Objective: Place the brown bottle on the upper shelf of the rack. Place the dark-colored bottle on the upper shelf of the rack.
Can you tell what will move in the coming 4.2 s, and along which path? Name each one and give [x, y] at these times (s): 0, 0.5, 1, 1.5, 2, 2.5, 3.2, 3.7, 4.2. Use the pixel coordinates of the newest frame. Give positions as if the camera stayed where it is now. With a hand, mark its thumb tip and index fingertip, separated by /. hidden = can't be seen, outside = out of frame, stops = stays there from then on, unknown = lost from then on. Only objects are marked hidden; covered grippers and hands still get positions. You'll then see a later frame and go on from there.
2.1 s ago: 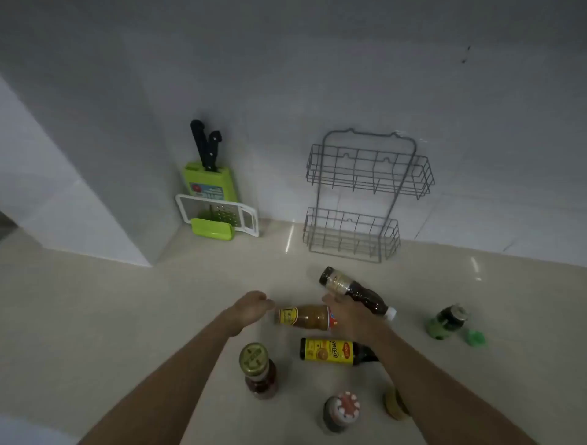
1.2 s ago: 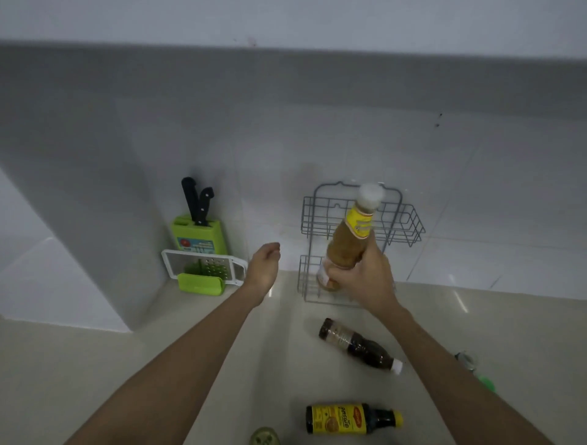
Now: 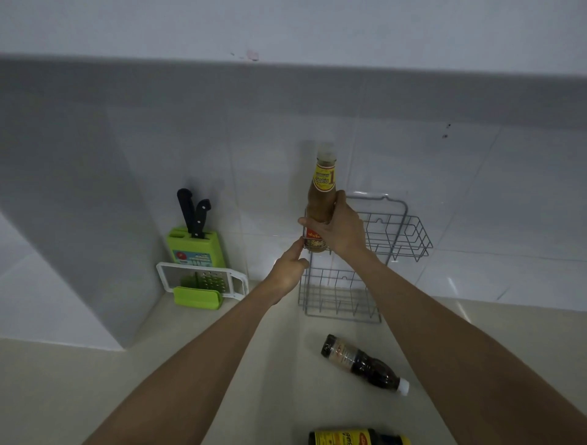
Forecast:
dark bottle with white cap: [363, 364] [363, 364] [361, 362] [361, 349] [383, 300] [371, 206] [348, 214] stops
left hand: [306, 264]/[303, 237] [299, 306]/[302, 280] [319, 349]/[323, 328] [318, 346]/[320, 325] [312, 287]/[303, 257] [329, 238]/[315, 207] [336, 243]/[318, 206] [330, 249]/[315, 206] [319, 273]/[301, 237]
right hand: [297, 219]/[327, 203] [362, 277]/[369, 260] [376, 393]/[381, 359] [374, 364]/[379, 345] [388, 278]/[402, 283] [377, 179]/[388, 183] [347, 201]/[356, 191] [335, 217]/[352, 206] [359, 230]/[379, 217]

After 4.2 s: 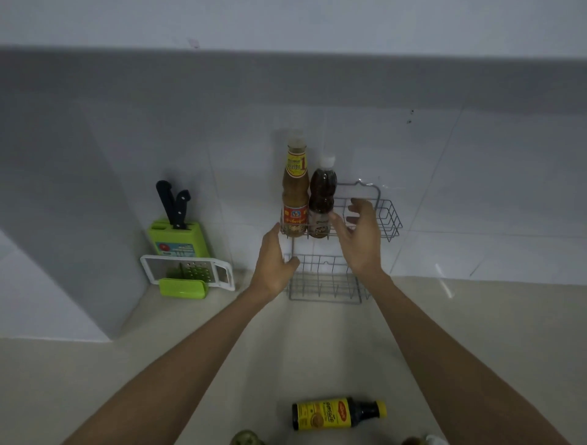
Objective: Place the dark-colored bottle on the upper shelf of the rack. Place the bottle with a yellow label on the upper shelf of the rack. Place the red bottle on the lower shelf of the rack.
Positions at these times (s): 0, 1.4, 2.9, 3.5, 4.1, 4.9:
Maggi bottle with yellow label: [336, 413] [315, 331] [346, 204] stops
red sauce bottle with gold cap: [246, 439] [246, 439] [246, 439] [246, 439] [255, 443] [261, 420]
left hand: [296, 257]/[278, 223] [310, 358]/[304, 342] [304, 239]/[289, 204] [201, 441]/[239, 394] [281, 439]/[270, 431] [285, 427]/[283, 416]
right hand: [331, 213]/[351, 201] [338, 322]/[349, 321] [338, 224]/[353, 205] [278, 370]/[272, 366] [243, 433]/[241, 404] [272, 366]/[255, 349]

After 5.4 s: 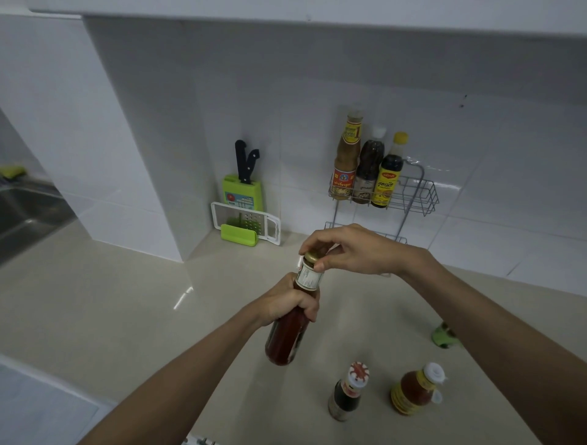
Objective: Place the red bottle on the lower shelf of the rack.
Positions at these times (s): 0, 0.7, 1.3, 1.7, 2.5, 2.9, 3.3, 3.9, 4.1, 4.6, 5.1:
red sauce bottle with gold cap: [293, 316] [300, 316] [305, 297] [330, 243] [353, 227] [346, 227] [337, 230] stops
left hand: [312, 316]/[307, 311] [319, 319]/[320, 315] [326, 284]/[321, 280] [334, 302]/[332, 271] [322, 256]/[314, 230] [324, 252]/[319, 234] [322, 253]/[326, 242] [320, 256]/[323, 239] [320, 256]/[323, 239] [320, 255]/[323, 237] [318, 253]/[319, 233]
right hand: [314, 265]/[303, 252] [315, 255]/[332, 255] [313, 239]/[323, 256] [334, 184]/[343, 199] [343, 234]/[356, 223] [337, 232]/[347, 223] [330, 229]/[340, 221] [332, 225]/[340, 222] [332, 225]/[339, 222] [331, 226]/[338, 221] [341, 231]/[349, 220]

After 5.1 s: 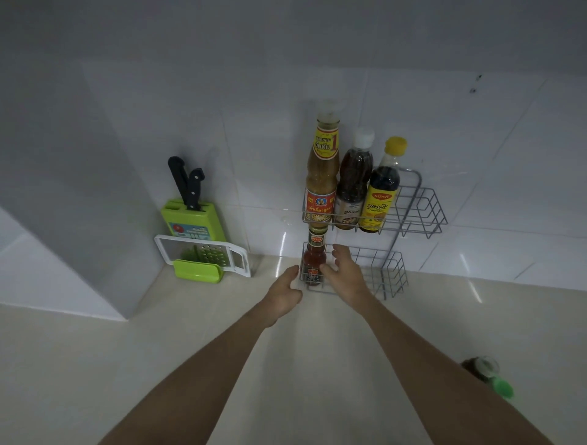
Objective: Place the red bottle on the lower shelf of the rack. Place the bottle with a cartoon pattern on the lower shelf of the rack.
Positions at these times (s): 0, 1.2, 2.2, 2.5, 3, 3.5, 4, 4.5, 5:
dark bottle with cartoon label: hidden outside outside outside outside outside [372, 338] [358, 261] [338, 259]
left hand: [297, 298]/[297, 267] outside outside outside outside outside/[365, 441] [372, 394]/[337, 355] [328, 287]/[305, 252] [318, 287]/[311, 255]
right hand: [323, 266]/[332, 247] outside outside outside [356, 427]/[365, 414] [381, 327]/[394, 351] [355, 342]/[368, 312] [346, 271]/[355, 259] [334, 263]/[342, 253]

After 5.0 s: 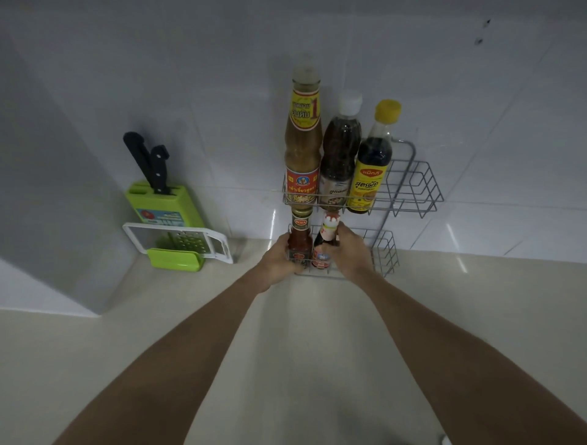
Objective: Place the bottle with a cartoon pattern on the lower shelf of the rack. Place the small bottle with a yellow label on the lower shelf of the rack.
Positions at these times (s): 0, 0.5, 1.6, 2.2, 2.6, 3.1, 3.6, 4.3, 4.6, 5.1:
small orange sauce bottle with yellow label: outside outside outside outside outside outside outside outside outside [403, 363]
white bottle cap: outside outside outside [496, 437] [508, 440] outside outside [473, 401] [461, 366] [443, 315]
left hand: [304, 273]/[296, 238] [302, 273]/[298, 235] outside/[425, 423] outside outside outside outside outside outside [417, 437]/[393, 393]
right hand: [320, 247]/[329, 235] [318, 248]/[327, 237] outside/[452, 429] [480, 436]/[486, 421] [503, 432]/[486, 410] outside outside [473, 409]/[463, 387] [456, 385]/[484, 415] [404, 369]/[403, 348]

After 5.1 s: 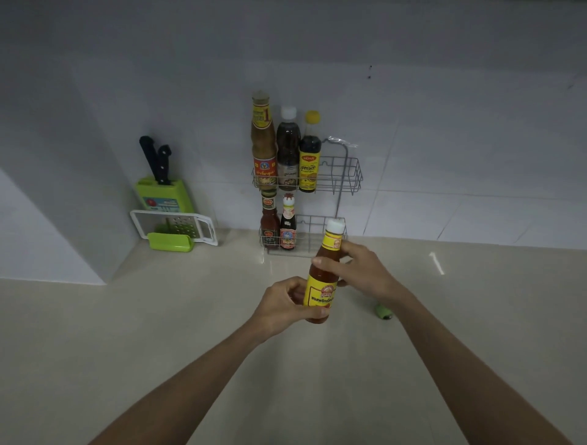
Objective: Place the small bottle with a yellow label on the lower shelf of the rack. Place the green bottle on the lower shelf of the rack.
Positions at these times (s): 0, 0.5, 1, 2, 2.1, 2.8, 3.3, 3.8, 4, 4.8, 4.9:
small orange sauce bottle with yellow label: [324, 273] [317, 216] [312, 223] [305, 226] stops
small dark bottle with green label: [383, 310] [383, 310] [383, 310] [383, 310] [383, 310] [388, 298] [378, 288] [379, 297] [377, 298] [376, 297] [373, 294]
green bottle cap: [418, 312] [418, 312] hidden hidden hidden [418, 311] [410, 272] [402, 270] [398, 268] [398, 272] [397, 265]
white bottle cap: [336, 226] [335, 203] [319, 206] [306, 203] stops
left hand: [329, 314]/[319, 296] [297, 239]/[286, 220] [298, 236]/[290, 215] [299, 249]/[295, 224] [313, 259]/[310, 233] [397, 309]/[396, 295] [392, 298]/[390, 278] [396, 305]/[398, 287] [392, 306]/[397, 289] [395, 306]/[394, 284] [393, 303]/[392, 282]
right hand: [314, 260]/[319, 256] [311, 213]/[321, 208] [304, 218]/[314, 217] [340, 229]/[342, 214] [367, 235]/[364, 219] [413, 318]/[416, 307] [415, 281]/[405, 266] [409, 274]/[392, 267] [402, 274]/[386, 263] [383, 261]/[390, 254] [390, 269]/[388, 256]

